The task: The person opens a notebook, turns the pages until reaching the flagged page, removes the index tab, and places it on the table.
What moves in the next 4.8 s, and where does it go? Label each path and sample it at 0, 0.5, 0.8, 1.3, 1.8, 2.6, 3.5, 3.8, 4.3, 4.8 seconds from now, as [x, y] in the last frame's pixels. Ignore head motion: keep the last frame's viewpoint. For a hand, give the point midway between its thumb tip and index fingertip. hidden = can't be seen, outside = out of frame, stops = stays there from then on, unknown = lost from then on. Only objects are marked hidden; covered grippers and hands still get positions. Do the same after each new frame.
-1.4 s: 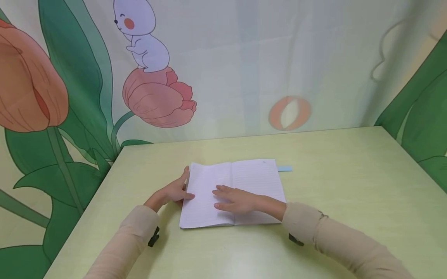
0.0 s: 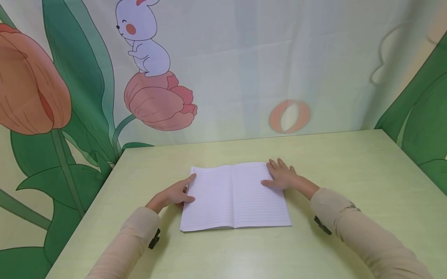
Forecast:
right hand: [261, 169] [262, 168] [262, 169] [259, 171] [239, 175] [220, 191] [216, 197] [227, 191] [249, 177] [262, 170]

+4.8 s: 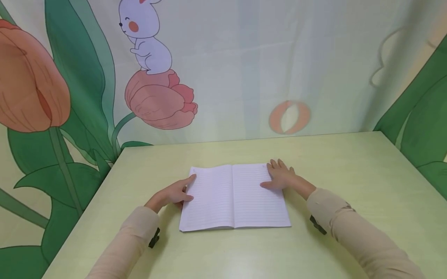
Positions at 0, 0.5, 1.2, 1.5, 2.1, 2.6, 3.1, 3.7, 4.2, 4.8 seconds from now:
right hand: [262, 170] [262, 170] [257, 172] [246, 174] [220, 192] [232, 186] [260, 166] [261, 168] [257, 171] [240, 171]

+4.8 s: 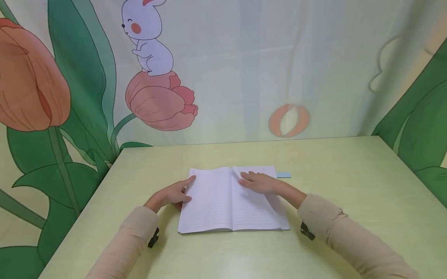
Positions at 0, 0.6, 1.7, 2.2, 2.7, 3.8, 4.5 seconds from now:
right hand: [239, 173] [218, 195] [257, 179] unknown

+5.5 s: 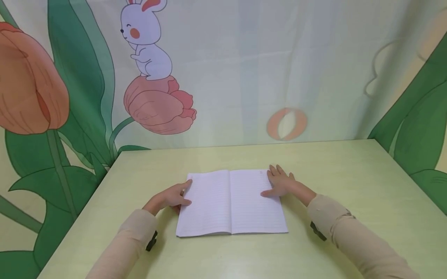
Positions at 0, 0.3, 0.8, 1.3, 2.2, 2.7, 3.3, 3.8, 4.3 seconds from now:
right hand: [262, 178] [258, 179] [244, 182] [224, 192] [236, 190] [260, 176] [263, 174] [250, 182] [225, 194]

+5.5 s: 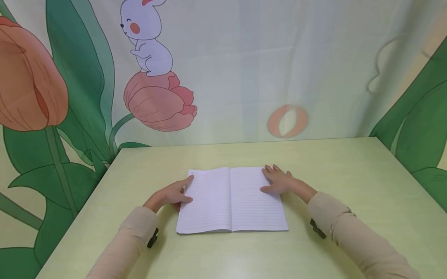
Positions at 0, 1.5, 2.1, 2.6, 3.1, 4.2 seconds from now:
right hand: [259, 175] [229, 188] [219, 202] [238, 190] [258, 177] [256, 178]

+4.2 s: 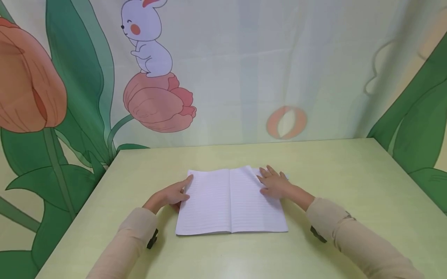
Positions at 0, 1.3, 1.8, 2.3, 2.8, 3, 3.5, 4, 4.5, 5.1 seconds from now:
right hand: [255, 179] [228, 191] [259, 175] [261, 175] [244, 181] [234, 185] [220, 193] [229, 192] [251, 182] [261, 176]

